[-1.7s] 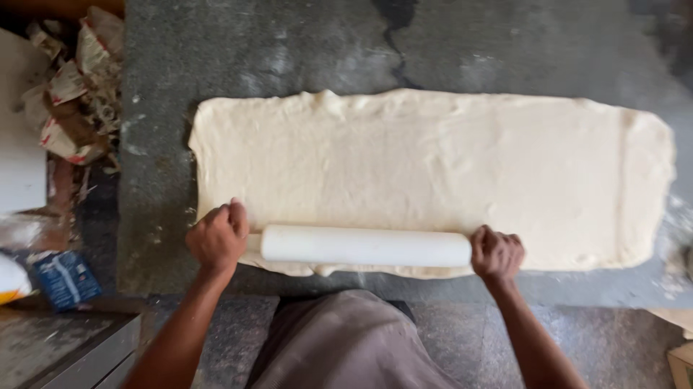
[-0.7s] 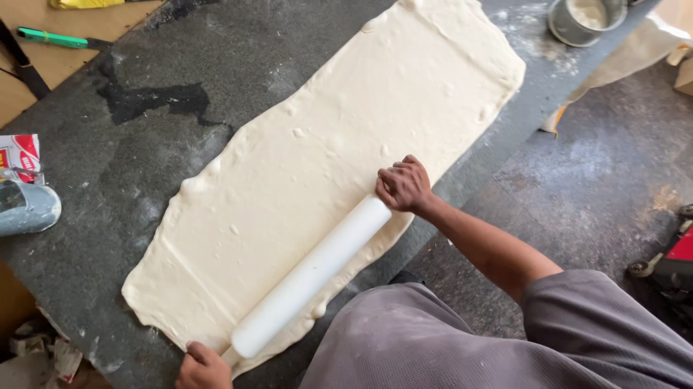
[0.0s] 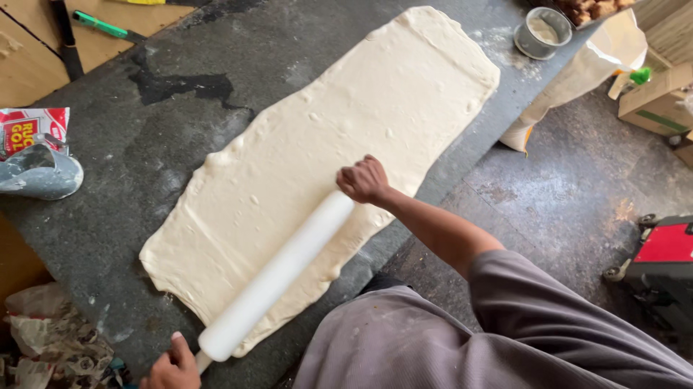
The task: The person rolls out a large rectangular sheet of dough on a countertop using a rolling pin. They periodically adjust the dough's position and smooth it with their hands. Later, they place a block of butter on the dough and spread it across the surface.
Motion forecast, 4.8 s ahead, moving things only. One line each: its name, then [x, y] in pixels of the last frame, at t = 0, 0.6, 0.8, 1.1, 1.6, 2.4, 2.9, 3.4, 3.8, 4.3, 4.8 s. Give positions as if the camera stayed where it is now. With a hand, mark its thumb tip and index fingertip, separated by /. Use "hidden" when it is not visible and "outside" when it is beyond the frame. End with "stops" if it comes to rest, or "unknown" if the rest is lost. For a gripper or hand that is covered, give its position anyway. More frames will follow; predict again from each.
white rolling pin: [277, 276] [253, 233] [255, 234] [257, 246] [259, 244] [277, 240] [248, 204] [204, 157] [310, 275] [303, 271] [296, 265]
left hand: [177, 327]/[181, 357] [150, 290]/[155, 318] [149, 295]/[155, 321] [154, 304]/[156, 328] [156, 305]/[160, 330] [151, 307]/[165, 325] [126, 262]/[131, 286] [87, 222]/[90, 241] [200, 347]/[202, 367] [193, 345]/[207, 371] [183, 340]/[196, 359]
right hand: [341, 171]/[352, 183] [321, 141]/[329, 152] [324, 143]/[332, 154] [326, 151]/[335, 164] [328, 149]/[341, 165] [346, 152]/[353, 161] [330, 123]/[341, 133] [285, 75]/[302, 89] [373, 183]/[383, 192] [353, 176]/[366, 186] [356, 173]/[366, 182]

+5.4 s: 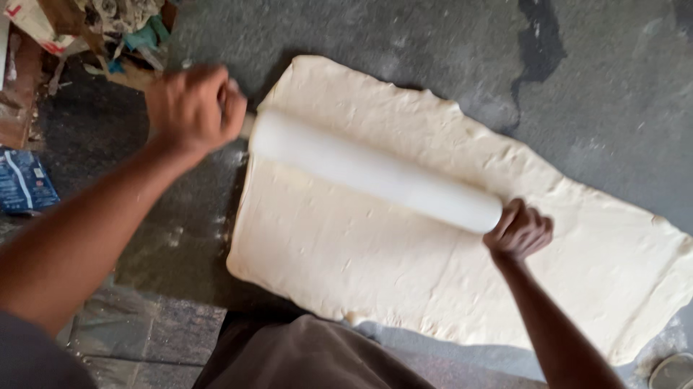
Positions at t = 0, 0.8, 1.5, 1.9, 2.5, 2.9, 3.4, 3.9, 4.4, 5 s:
white rolling pin: [375, 171] [342, 306] [467, 331] [516, 225] [474, 293] [461, 291] [600, 336] [660, 304] [692, 185] [614, 327]
left hand: [231, 86]/[211, 110] [211, 256]/[202, 251] [363, 261]/[337, 278] [422, 114]/[384, 142] [384, 222]/[356, 241] [371, 240]/[337, 242] [544, 294]/[496, 290] [586, 209]/[540, 225] [619, 98]/[590, 126] [556, 238]/[522, 253]
right hand: [506, 206]/[517, 204] [462, 309]/[463, 305] [565, 325]/[552, 344] [614, 248]/[609, 251] [573, 300]/[566, 305] [571, 310]/[565, 314] outside/[679, 346] outside outside outside/[685, 355]

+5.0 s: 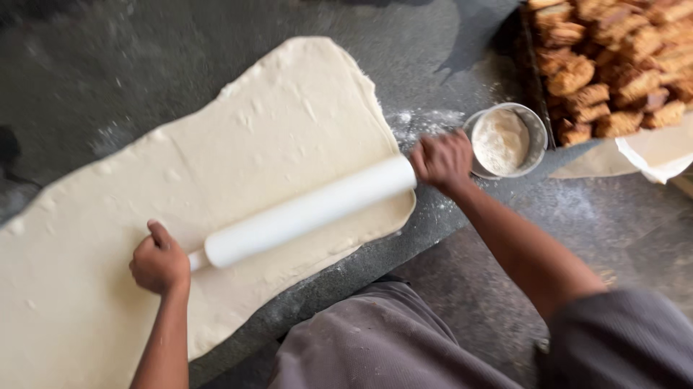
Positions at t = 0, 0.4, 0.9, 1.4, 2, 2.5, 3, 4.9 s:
white rolling pin: [311, 212] [307, 193] [295, 114] [313, 182] [314, 242] [254, 259] [194, 154] [295, 103]
left hand: [150, 223]/[166, 249] [144, 206]/[158, 231] [95, 113]/[125, 156] [144, 200]/[165, 231] [186, 265]/[190, 297] [103, 294]/[133, 322] [65, 206]/[67, 218] [125, 146]/[123, 161]
right hand: [416, 142]/[422, 155] [415, 119]/[415, 120] [418, 55]/[425, 66] [424, 114]/[429, 117] [406, 162]/[418, 171] [348, 160]/[364, 173] [290, 67]/[315, 78] unknown

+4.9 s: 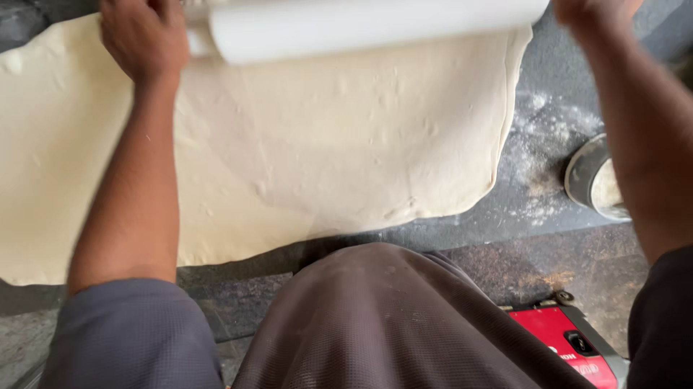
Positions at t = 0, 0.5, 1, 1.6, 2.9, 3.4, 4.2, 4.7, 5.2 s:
white rolling pin: [379, 22] [386, 338] [355, 330] [240, 317] [177, 253] [262, 300] [259, 314] outside outside
left hand: outside/[151, 17] [223, 251]/[219, 269] [210, 243]/[218, 254] [110, 236]/[135, 253] [75, 226]/[88, 233] [114, 243]/[128, 254] [177, 264]/[125, 254] [178, 189]/[125, 163] [192, 247]/[153, 220]

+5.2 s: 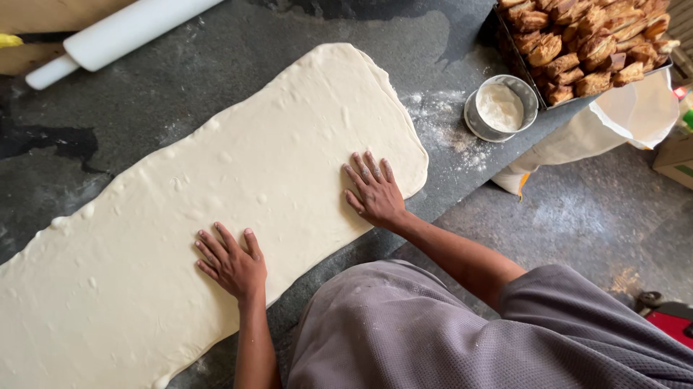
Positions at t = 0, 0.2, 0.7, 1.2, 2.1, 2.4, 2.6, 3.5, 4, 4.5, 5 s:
white rolling pin: [146, 22] [146, 22] [146, 22] [146, 22] [146, 22] [224, 49] [217, 21] [160, 12] [185, 5] [116, 31] [116, 31]
left hand: [247, 232]/[215, 222] [247, 231]/[215, 221] [252, 230]/[217, 217] [265, 233]/[233, 221] [263, 255]/[234, 244] [268, 246]/[241, 236] [265, 225]/[238, 215] [267, 253]/[242, 249] [268, 241]/[244, 237] [234, 264]/[203, 254] [233, 287]/[203, 273]
right hand: [347, 192]/[347, 162] [347, 193]/[348, 163] [349, 189]/[351, 158] [362, 192]/[363, 163] [277, 137]/[262, 105] [253, 64]/[244, 23] [243, 50]/[229, 10] [201, 10]/outside [198, 4]/outside [305, 211]/[299, 185] [308, 238]/[301, 212]

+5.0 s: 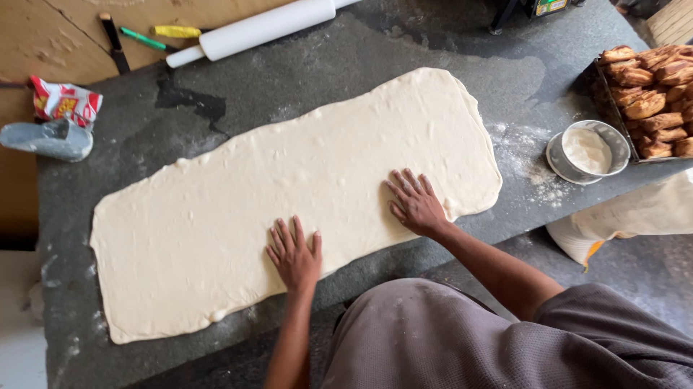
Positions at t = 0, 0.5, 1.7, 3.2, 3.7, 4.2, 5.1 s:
pale yellow block of butter: hidden hidden hidden hidden hidden outside [435, 141]
left hand: [316, 234]/[293, 216] [252, 249]/[229, 237] [266, 248]/[226, 235] [381, 182]/[339, 173] [374, 189]/[341, 174] [381, 177]/[340, 171] [398, 189]/[365, 178]
right hand: [391, 205]/[388, 180] [382, 207]/[385, 177] [369, 199]/[379, 167] outside unknown

